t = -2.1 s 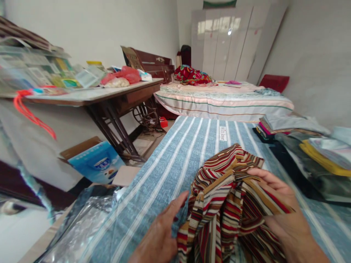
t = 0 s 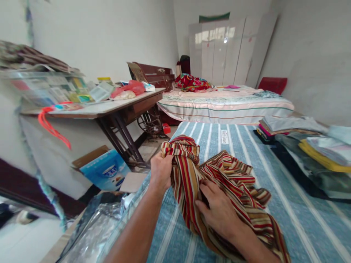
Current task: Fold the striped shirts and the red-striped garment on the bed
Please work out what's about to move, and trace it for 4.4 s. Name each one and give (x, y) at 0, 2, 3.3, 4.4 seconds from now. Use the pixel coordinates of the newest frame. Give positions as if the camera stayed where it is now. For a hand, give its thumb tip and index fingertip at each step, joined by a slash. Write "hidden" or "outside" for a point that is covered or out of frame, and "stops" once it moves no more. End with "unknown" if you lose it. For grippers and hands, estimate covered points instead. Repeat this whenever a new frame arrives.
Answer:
red and tan striped shirt: (217, 190) (217, 135) (219, 152) (221, 152)
left hand: (177, 151)/(174, 151) (180, 90)/(178, 90) (195, 169)/(192, 166) (160, 137)/(163, 133)
right hand: (201, 201)/(200, 191) (250, 139)/(251, 134) (246, 172)/(242, 175) (275, 183)/(268, 180)

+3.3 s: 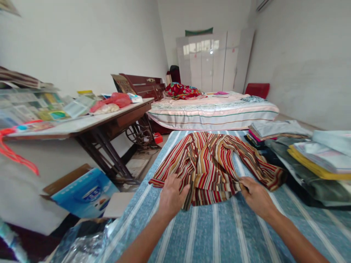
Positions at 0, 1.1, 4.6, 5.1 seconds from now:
red and tan striped shirt: (211, 165) (212, 167) (207, 177) (211, 179)
left hand: (186, 187)/(184, 183) (145, 155)/(148, 151) (168, 182)/(163, 184) unknown
right hand: (241, 186)/(237, 189) (272, 197)/(265, 194) (208, 227)/(202, 219) (201, 235)/(194, 235)

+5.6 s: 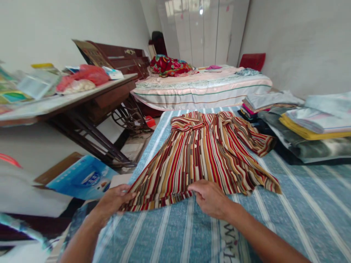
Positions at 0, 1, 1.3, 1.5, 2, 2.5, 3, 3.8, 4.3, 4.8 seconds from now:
left hand: (139, 191)/(135, 192) (191, 197)/(192, 201) (186, 187)/(188, 191) (189, 191)/(191, 192) (193, 210)/(203, 201) (203, 208)/(202, 215) (207, 182)/(204, 185) (206, 190)/(198, 193) (200, 194)/(199, 186) (201, 197)/(198, 191)
right hand: (200, 193)/(189, 195) (228, 177)/(228, 183) (221, 149)/(221, 154) (225, 147)/(223, 145) (241, 186)/(231, 187) (231, 175)/(227, 175) (233, 188)/(220, 185) (248, 195)/(246, 176) (287, 190)/(278, 179) (306, 202)/(294, 187)

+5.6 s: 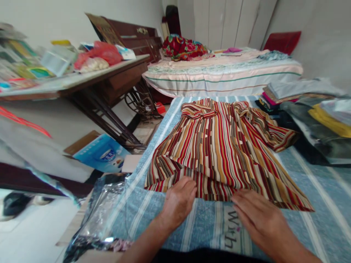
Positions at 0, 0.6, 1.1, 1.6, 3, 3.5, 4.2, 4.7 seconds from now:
red and tan striped shirt: (219, 146) (215, 148) stops
left hand: (193, 187)/(196, 187) (152, 175)/(155, 177) (138, 180)/(138, 173) (136, 182)/(141, 170) (132, 181)/(137, 172) (131, 182)/(135, 171) (130, 182)/(133, 175) (134, 184)/(136, 181)
right hand: (240, 208)/(231, 200) (209, 205)/(199, 202) (209, 207)/(200, 201) (213, 208)/(202, 202) (218, 196)/(212, 192) (213, 198)/(212, 201) (214, 199)/(209, 200) (211, 201)/(207, 198)

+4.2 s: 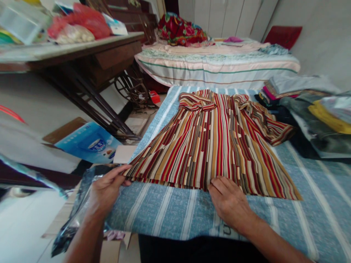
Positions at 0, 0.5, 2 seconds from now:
left hand: (123, 174)/(126, 166) (129, 176)/(130, 172) (197, 172)/(202, 161)
right hand: (213, 190)/(208, 191) (210, 192)/(205, 189) (202, 197)/(204, 193)

